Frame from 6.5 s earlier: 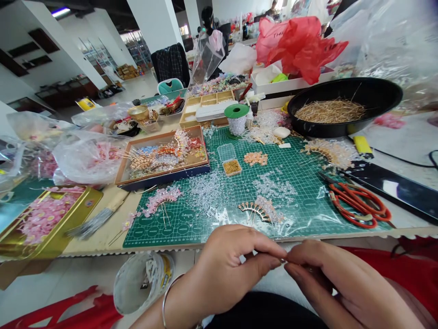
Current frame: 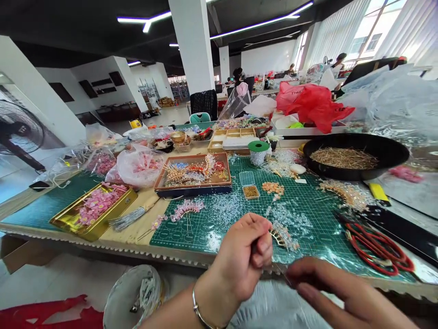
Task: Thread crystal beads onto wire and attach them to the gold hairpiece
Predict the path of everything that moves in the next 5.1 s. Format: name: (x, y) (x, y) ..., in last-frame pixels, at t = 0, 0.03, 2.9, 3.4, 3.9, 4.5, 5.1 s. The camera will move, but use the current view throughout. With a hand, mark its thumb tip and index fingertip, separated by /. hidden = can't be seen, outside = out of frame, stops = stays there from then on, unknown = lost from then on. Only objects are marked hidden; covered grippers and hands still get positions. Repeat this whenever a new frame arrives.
thin wire with crystal beads: (270, 239) (268, 242) (311, 250) (313, 244) (314, 243) (313, 249) (319, 253)
left hand: (270, 221)/(265, 228) (269, 219)/(265, 226) (295, 215)/(295, 223) (277, 203)/(278, 208) (305, 212)/(299, 213) (307, 244)/(303, 244) (322, 253)/(318, 251)
right hand: (288, 289)/(284, 292) (288, 289)/(284, 292) (317, 243)/(322, 267) (314, 243)/(322, 264) (322, 238)/(327, 259) (317, 247)/(325, 271) (322, 246)/(318, 266)

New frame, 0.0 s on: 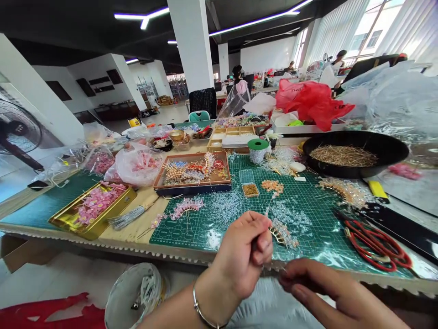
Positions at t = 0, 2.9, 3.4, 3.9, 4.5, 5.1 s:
thin wire with crystal beads: (268, 239) (310, 247) (312, 241) (314, 241) (313, 246) (318, 250)
left hand: (269, 217)/(264, 224) (294, 212)/(295, 221) (277, 201)/(278, 206) (305, 209)/(299, 211) (307, 241)/(302, 241) (322, 250)/(318, 249)
right hand: (288, 286)/(283, 289) (317, 240)/(321, 265) (313, 240)/(322, 261) (322, 235)/(327, 257) (317, 245)/(324, 268) (322, 243)/(317, 263)

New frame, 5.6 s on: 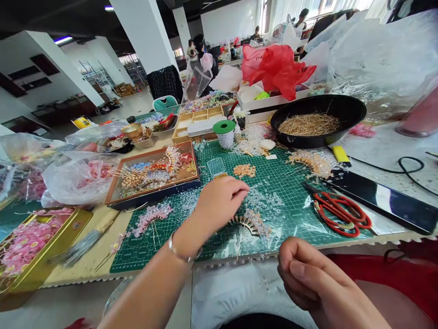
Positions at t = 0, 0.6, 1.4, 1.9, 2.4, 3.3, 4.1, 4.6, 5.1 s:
thin wire with crystal beads: (272, 265) (272, 253) (251, 272) (253, 282) (269, 251) (250, 262) (247, 289) hidden hidden
left hand: (248, 195)/(253, 199) (248, 182)/(249, 187) (246, 272)/(244, 267) (256, 278)/(260, 284) (240, 174)/(239, 178) (246, 262)/(237, 255) (255, 311)/(244, 296) (248, 297)/(246, 304) (244, 280)/(247, 281)
right hand: (287, 256)/(288, 277) (278, 239)/(287, 261) (254, 267)/(271, 292) (256, 269)/(256, 281) (279, 240)/(282, 260) (257, 258)/(268, 285) (247, 281)/(260, 308) unknown

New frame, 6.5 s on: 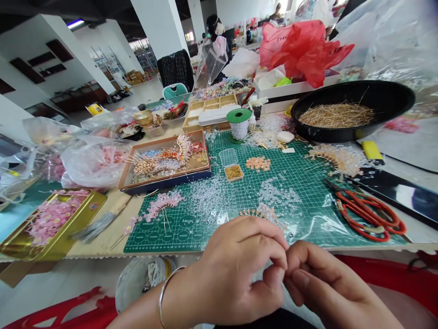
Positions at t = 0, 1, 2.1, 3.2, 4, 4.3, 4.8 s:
thin wire with crystal beads: (285, 267) (275, 246) (275, 291) (255, 260) (244, 294) (242, 298) (243, 301)
left hand: (277, 268)/(287, 276) (238, 167)/(238, 172) (269, 282)/(266, 283) (249, 257)/(256, 249) (247, 305)/(250, 302) (250, 310)/(245, 304) (258, 318)/(251, 309)
right hand: (288, 266)/(287, 288) (282, 240)/(290, 266) (284, 293)/(299, 326) (272, 288)/(271, 306) unknown

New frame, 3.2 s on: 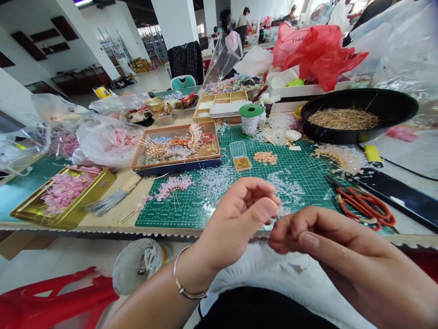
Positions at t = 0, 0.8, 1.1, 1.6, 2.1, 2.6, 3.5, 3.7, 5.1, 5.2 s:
thin wire with crystal beads: (281, 212) (263, 245) (262, 247) (263, 250) (264, 250) (265, 252) (272, 250) (271, 258) (282, 260) (281, 260)
left hand: (279, 205)/(281, 205) (267, 252)/(269, 250) (270, 254)/(267, 248) (277, 260)/(272, 253) (278, 260)/(275, 256) (278, 261)/(275, 260) (263, 258)/(251, 228) (266, 262)/(263, 257) (289, 268)/(277, 265) (285, 262)/(279, 263)

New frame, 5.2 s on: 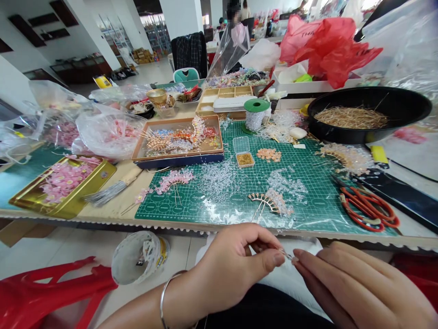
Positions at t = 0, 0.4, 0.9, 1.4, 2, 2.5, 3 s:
thin wire with crystal beads: (288, 257) (291, 260) (287, 257) (286, 256) (278, 254) (283, 259) (283, 268)
left hand: (292, 259)/(285, 260) (297, 266)/(284, 262) (294, 261)/(290, 256) (292, 257)/(287, 251) (282, 251)/(275, 249) (285, 256)/(284, 255) (291, 266)/(286, 270)

